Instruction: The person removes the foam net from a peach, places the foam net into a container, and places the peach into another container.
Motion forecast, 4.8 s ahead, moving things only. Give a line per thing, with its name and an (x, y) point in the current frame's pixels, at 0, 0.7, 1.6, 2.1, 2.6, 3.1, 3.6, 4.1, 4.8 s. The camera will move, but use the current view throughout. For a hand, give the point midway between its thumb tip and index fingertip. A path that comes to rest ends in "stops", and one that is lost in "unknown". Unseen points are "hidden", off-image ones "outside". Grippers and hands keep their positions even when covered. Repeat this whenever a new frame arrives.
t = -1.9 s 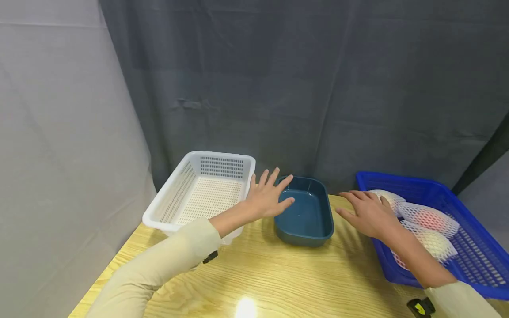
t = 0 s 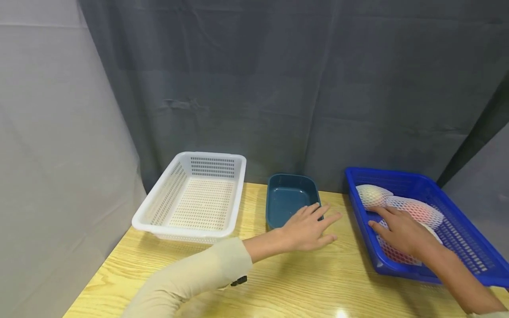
red and yellow peach: (394, 252) (394, 252) (394, 252) (399, 247) (397, 246) (398, 243) (405, 236) (409, 226) (401, 216)
white foam net: (392, 251) (392, 251) (392, 251) (396, 246) (394, 245) (395, 242) (401, 236) (404, 226) (397, 216)
left hand: (345, 223) (365, 231) (391, 247) (398, 253) (398, 258) (395, 258) stops
right hand: (370, 214) (387, 225) (398, 236) (394, 241) (391, 243) (392, 239) (400, 232) (403, 223) (394, 212)

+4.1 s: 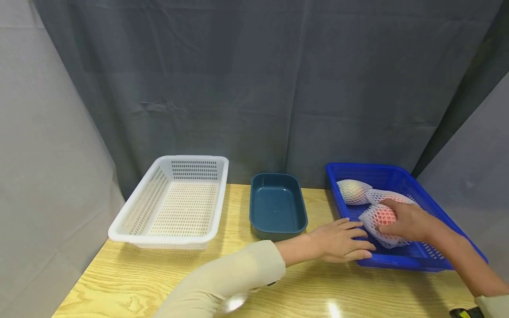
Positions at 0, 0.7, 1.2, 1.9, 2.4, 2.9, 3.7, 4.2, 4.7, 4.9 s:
red and yellow peach: (386, 218) (378, 209) (376, 203) (360, 199) (350, 198) (329, 197) (312, 199) (306, 207) (302, 217) (300, 221)
white foam net: (382, 218) (374, 209) (371, 203) (356, 199) (345, 198) (325, 197) (308, 201) (301, 209) (298, 217) (296, 221)
left hand: (375, 250) (374, 251) (374, 249) (352, 237) (332, 229) (310, 222) (287, 219) (281, 224) (277, 234) (276, 238)
right hand: (381, 215) (372, 205) (370, 200) (357, 196) (345, 194) (327, 193) (311, 197) (304, 204) (300, 212) (299, 217)

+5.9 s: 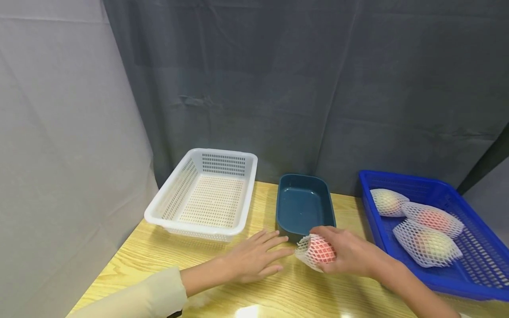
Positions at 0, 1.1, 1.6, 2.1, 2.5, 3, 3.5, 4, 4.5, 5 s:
red and yellow peach: (321, 251) (309, 260) (312, 261) (313, 260) (315, 260) (318, 261) (336, 260) stops
white foam net: (316, 251) (306, 261) (309, 262) (310, 261) (311, 260) (315, 261) (336, 262) stops
left hand: (295, 256) (295, 254) (296, 254) (297, 253) (297, 252) (292, 253) (286, 253) (285, 254) (287, 256) (299, 259)
right hand: (320, 246) (309, 257) (312, 257) (313, 256) (318, 256) (333, 255) (344, 260) (350, 262) (353, 264) (341, 258)

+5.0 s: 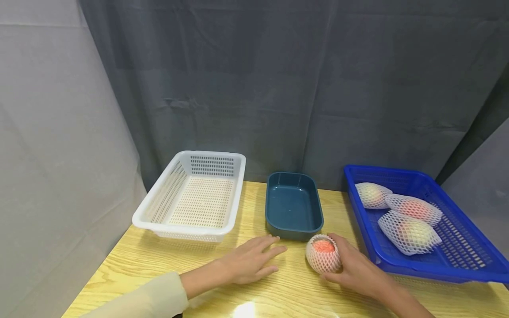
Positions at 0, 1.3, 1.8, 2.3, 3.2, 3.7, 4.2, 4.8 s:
red and yellow peach: (323, 254) (317, 238) (316, 228) (310, 226) (297, 228) (291, 225) (275, 218) (251, 207)
white foam net: (323, 255) (316, 239) (318, 228) (312, 226) (302, 227) (299, 225) (303, 214) (301, 211)
left hand: (289, 254) (295, 241) (295, 242) (296, 235) (298, 235) (295, 231) (283, 222) (260, 211)
right hand: (329, 251) (321, 234) (322, 223) (317, 220) (302, 226) (302, 222) (306, 210) (307, 206)

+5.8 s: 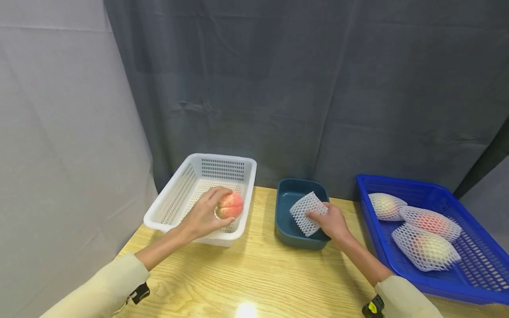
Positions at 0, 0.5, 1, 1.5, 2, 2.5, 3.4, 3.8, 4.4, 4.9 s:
red and yellow peach: (229, 205) (223, 208) (224, 214) (223, 220) (225, 223) (225, 224) (222, 224) (219, 224) stops
white foam net: (309, 214) (299, 216) (298, 219) (298, 219) (300, 217) (301, 216) stops
left hand: (241, 205) (236, 207) (236, 213) (234, 219) (236, 223) (235, 224) (234, 223) (233, 222) (234, 217) (240, 191)
right hand: (316, 209) (309, 211) (309, 214) (309, 212) (311, 209) (315, 207) (321, 207) (331, 205) (351, 206) (369, 206)

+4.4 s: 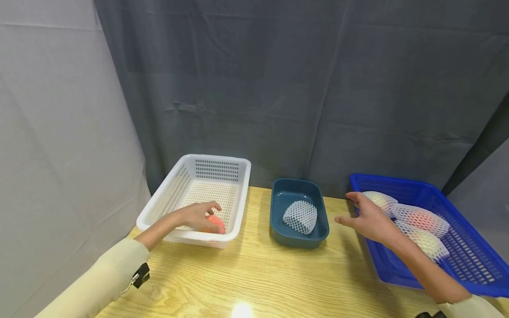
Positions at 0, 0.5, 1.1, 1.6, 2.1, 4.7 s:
left hand: (229, 218) (235, 192) (259, 192) (273, 198) (290, 207) (401, 269)
right hand: (344, 205) (362, 205) (383, 213) (394, 219) (404, 225) unknown

